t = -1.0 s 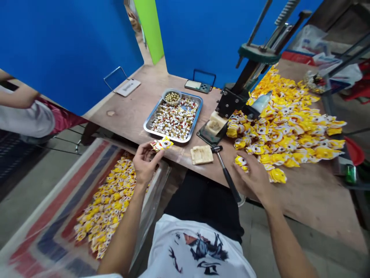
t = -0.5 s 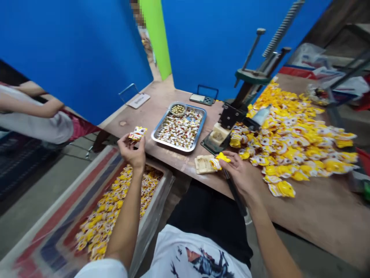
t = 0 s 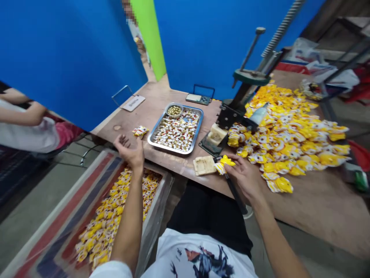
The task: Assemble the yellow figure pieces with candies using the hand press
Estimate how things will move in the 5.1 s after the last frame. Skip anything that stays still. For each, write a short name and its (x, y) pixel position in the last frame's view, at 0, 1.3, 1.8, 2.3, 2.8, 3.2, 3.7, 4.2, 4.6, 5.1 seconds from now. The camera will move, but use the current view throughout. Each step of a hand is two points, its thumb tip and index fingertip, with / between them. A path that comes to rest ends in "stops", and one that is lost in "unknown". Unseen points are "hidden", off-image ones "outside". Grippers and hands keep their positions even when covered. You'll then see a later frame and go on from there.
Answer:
yellow and white toy figure: (224, 164) (212, 139) (211, 139) (210, 141) (205, 165) stops
small candy-like insert: hidden hidden hidden hidden hidden hidden hidden (195, 143) (201, 156) (199, 161)
left hand: (148, 138)/(131, 133) (218, 142)/(214, 135) (217, 143)/(208, 134) (213, 143)/(204, 142) (207, 159)/(196, 163) (203, 160)/(196, 166) (187, 138)/(187, 139) (197, 142)/(194, 139) (207, 161)/(201, 152) (201, 159)/(197, 163)
right hand: (223, 164)/(226, 156) (284, 97)/(261, 111) unknown

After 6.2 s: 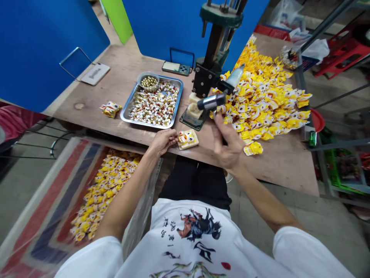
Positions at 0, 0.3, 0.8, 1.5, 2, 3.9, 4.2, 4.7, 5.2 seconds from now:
yellow and white toy figure: (186, 138) (186, 137) (177, 132) (132, 114) (95, 99) stops
yellow and white toy figure: hidden hidden (223, 125) (210, 129) (193, 130) (189, 113) (184, 134) (188, 138) (187, 139)
small black-handled hammer: (220, 126) (214, 128) (217, 148) stops
left hand: (178, 134)/(175, 136) (180, 134)/(174, 137) (169, 139)/(162, 128) unknown
right hand: (210, 137)/(203, 122) (211, 138)/(206, 124) (215, 127)/(217, 119) (216, 127)/(214, 121) (201, 128)/(197, 123) (229, 103)/(228, 100) (202, 131)/(199, 120) (189, 138)/(187, 131) (201, 130)/(198, 128)

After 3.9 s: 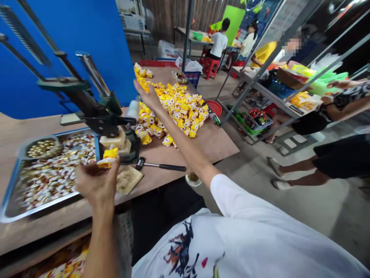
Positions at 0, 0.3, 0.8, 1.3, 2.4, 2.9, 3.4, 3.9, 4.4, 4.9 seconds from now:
yellow and white toy figure: (109, 158) (117, 179) (124, 180) (125, 180) (125, 180) (125, 180) (126, 182) (125, 180) stops
small black-handled hammer: (162, 166) (162, 166) (162, 166) (162, 166) hidden hidden hidden (155, 166) (142, 160) (163, 161)
small candy-like insert: hidden hidden hidden hidden (91, 171) (111, 182) (114, 185) hidden hidden hidden
left hand: (118, 160)/(97, 166) (123, 188)/(106, 185) (113, 180)/(109, 190) (82, 173)/(82, 174) (95, 177)/(86, 167) (103, 186)/(102, 186) (109, 184)/(110, 185) (110, 184)/(108, 186) (111, 184)/(107, 189) (126, 189)/(114, 179)
right hand: (123, 139)/(128, 134) (127, 168)/(120, 160) (122, 180)/(119, 174) (131, 164)/(129, 164) (88, 170)/(95, 169) (109, 183)/(114, 180) (113, 181)/(114, 182) (150, 168)/(153, 162) (135, 165)/(121, 160) (151, 162)/(147, 159)

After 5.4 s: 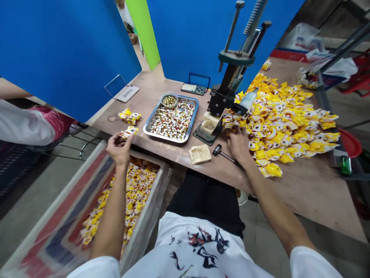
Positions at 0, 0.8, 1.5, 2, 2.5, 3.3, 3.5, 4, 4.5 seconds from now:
yellow and white toy figure: (128, 132) (142, 110) stops
yellow and white toy figure: (231, 124) (206, 142) (204, 128) (209, 125) (207, 134) (204, 149) (203, 149) stops
hand press lever with white grip: (249, 100) (249, 100) (249, 100) (251, 95) (233, 121) (247, 100) stops
left hand: (134, 134)/(124, 134) (203, 149)/(197, 139) (207, 135)/(197, 130) (213, 131)/(206, 125) (208, 130)/(205, 127) (204, 152)/(194, 156) (199, 152)/(193, 156) (195, 149)/(189, 153) (185, 130)/(183, 130)
right hand: (230, 137)/(225, 130) (213, 135)/(207, 137) (233, 126)/(230, 127) (302, 44)/(259, 67) (257, 112)/(229, 108) (207, 152)/(205, 143) (203, 153)/(202, 145) (204, 153)/(200, 147) (217, 149)/(213, 147)

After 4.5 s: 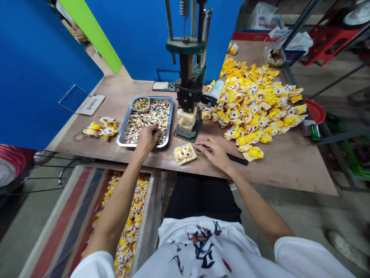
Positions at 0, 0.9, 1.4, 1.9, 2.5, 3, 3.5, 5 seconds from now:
yellow and white toy figure: (184, 153) (184, 155) (184, 154) (150, 154) (100, 154) (90, 132) stops
yellow and white toy figure: hidden hidden hidden hidden (230, 137) (192, 140) (186, 145) (181, 133)
small black-handled hammer: (229, 156) (229, 156) (218, 158) (210, 144) (216, 158) stops
left hand: (163, 133)/(161, 133) (176, 150)/(175, 150) (175, 151)/(174, 151) unknown
right hand: (199, 147)/(194, 145) (174, 146)/(177, 148) (209, 151)/(209, 149) (205, 145)/(199, 136) (228, 134)/(229, 130) (195, 145)/(197, 133) (197, 148)/(190, 141) (235, 79)/(239, 64)

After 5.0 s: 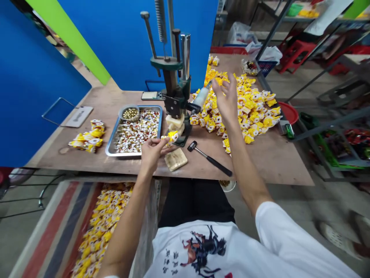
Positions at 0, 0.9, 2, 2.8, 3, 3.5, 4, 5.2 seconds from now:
yellow and white toy figure: (171, 137) (174, 155) (175, 159) (174, 159) (174, 157) (150, 151) (75, 140) (77, 139)
yellow and white toy figure: hidden hidden hidden hidden hidden hidden (196, 134) (174, 128)
small black-handled hammer: (210, 159) (210, 159) hidden (191, 159) (201, 144) (212, 154) stops
left hand: (170, 136)/(163, 140) (151, 141)/(148, 143) (166, 155)/(163, 157) (167, 155)/(163, 158) (168, 156)/(164, 158) (149, 159)/(139, 151) (102, 144)/(83, 146) (178, 131)/(175, 129)
right hand: (211, 87)/(216, 73) (184, 147)/(182, 143) (164, 152)/(167, 152) (188, 155)/(180, 148) (197, 150)/(192, 140) (207, 128)/(209, 119) (197, 130)/(199, 125) (211, 100)/(203, 109)

